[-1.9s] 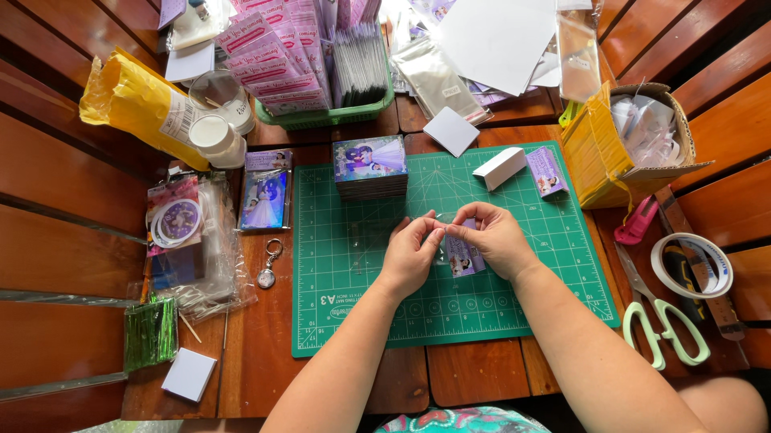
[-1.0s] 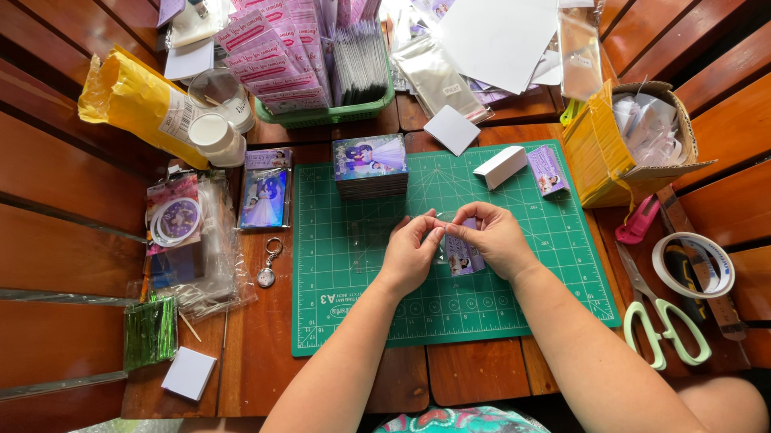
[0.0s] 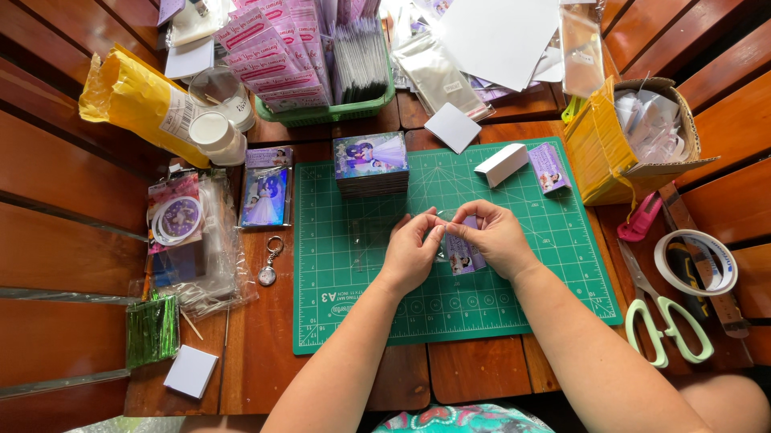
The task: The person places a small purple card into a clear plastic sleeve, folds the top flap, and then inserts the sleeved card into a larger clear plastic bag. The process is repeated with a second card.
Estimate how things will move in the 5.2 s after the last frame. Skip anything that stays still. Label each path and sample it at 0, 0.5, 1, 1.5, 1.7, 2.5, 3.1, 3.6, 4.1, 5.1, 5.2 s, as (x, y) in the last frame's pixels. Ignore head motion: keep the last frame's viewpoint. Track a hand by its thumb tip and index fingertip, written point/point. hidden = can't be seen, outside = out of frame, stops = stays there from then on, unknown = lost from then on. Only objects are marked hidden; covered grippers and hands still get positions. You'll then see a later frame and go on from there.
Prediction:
right hand: (438, 231)/(446, 222) (448, 225)/(451, 223) (449, 227)/(452, 222) (448, 227)/(452, 223) (447, 228)/(451, 223) (446, 231)/(451, 226) (447, 230)/(451, 225) (447, 231)/(451, 226) (447, 232)/(450, 228) (464, 237)/(466, 235) (463, 232)/(463, 229)

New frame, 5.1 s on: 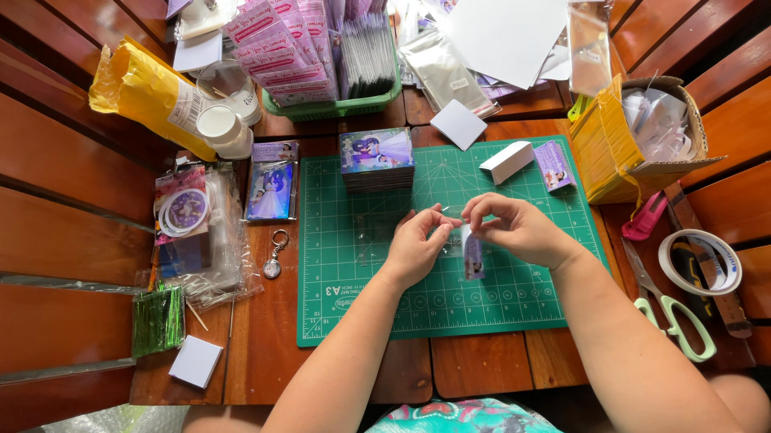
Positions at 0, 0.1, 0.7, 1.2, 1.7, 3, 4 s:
small purple printed card with white back: (472, 251) (458, 251) (456, 248) (451, 239) (444, 244) (502, 212) (550, 222)
clear plastic sleeve: (387, 238) (387, 238) (387, 238) (387, 238) (387, 238) (411, 235) (416, 229)
left hand: (451, 226)/(454, 231) (446, 222)/(452, 229) (456, 227)/(454, 235) (443, 222)/(445, 231) (450, 227)/(447, 226) (456, 242)/(452, 210) (461, 247)/(466, 225)
right hand: (469, 233)/(471, 231) (468, 228)/(468, 225) (463, 232)/(466, 231) (478, 229)/(481, 224) (453, 235)/(453, 222) (501, 215)/(494, 201) (546, 220)/(551, 206)

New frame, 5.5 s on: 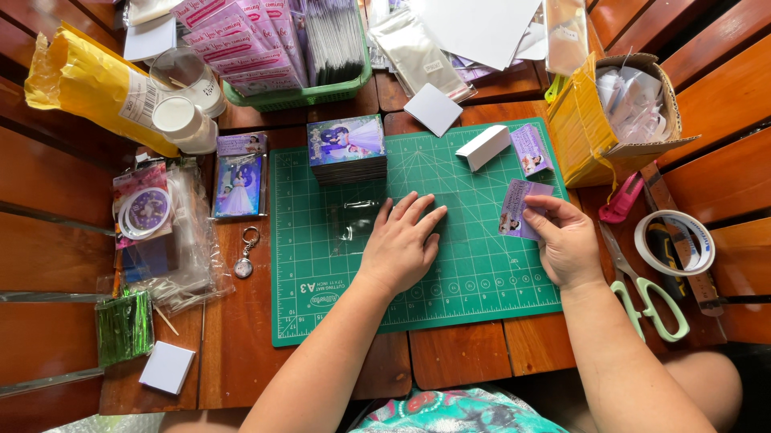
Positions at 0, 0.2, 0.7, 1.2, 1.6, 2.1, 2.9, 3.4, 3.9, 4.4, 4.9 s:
small purple printed card with white back: (525, 209) (525, 209) (524, 208) (497, 208) (461, 211) (459, 212) (461, 210) (457, 214) stops
left hand: (434, 239)/(445, 209) (435, 238)/(445, 209) (434, 239)/(444, 209) (434, 237)/(438, 205) (428, 234)/(431, 206) (428, 232)/(431, 205) (428, 234)/(431, 208) (429, 234)/(430, 209) (427, 233)/(429, 202) (428, 233)/(432, 203) (428, 233)/(438, 203)
right hand: (524, 209)/(529, 195) (525, 208)/(530, 193) (527, 209)/(531, 194) (494, 214)/(495, 188) (463, 215)/(457, 193) (461, 216)/(454, 195) (464, 215)/(457, 192) (459, 220)/(450, 199) stops

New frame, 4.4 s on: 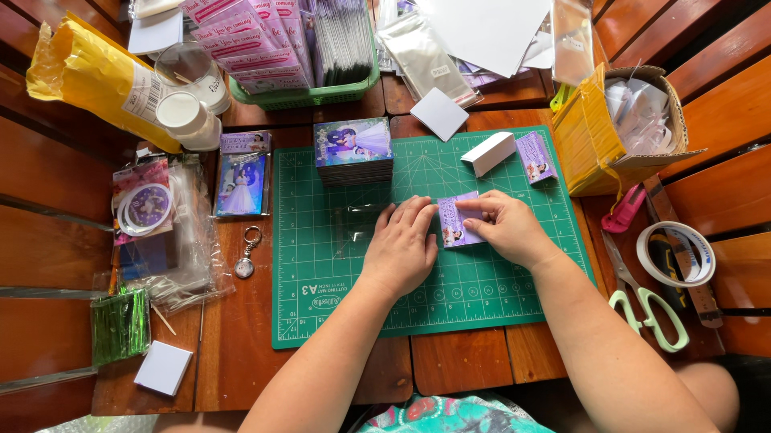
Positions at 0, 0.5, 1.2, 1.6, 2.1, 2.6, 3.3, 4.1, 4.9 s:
small purple printed card with white back: (460, 219) (460, 220) (460, 221) (461, 213) (437, 212) (435, 209) (441, 209) (440, 210) (430, 214)
clear plastic sleeve: (394, 227) (394, 227) (394, 227) (390, 220) (371, 227) stops
left hand: (432, 238)/(436, 208) (432, 238)/(442, 208) (449, 243)/(440, 204) (413, 250)/(410, 214) (405, 213)/(409, 207) (432, 228)/(425, 204) (428, 219)/(428, 202) (438, 262)/(449, 232) (429, 232)/(422, 216)
right hand: (463, 224)/(455, 203) (463, 225)/(455, 204) (467, 223)/(460, 208) (476, 216)/(475, 204) (452, 210)/(449, 188) (439, 201)/(438, 196) (505, 147)/(504, 141) (466, 207)/(463, 200) (443, 212)/(442, 202)

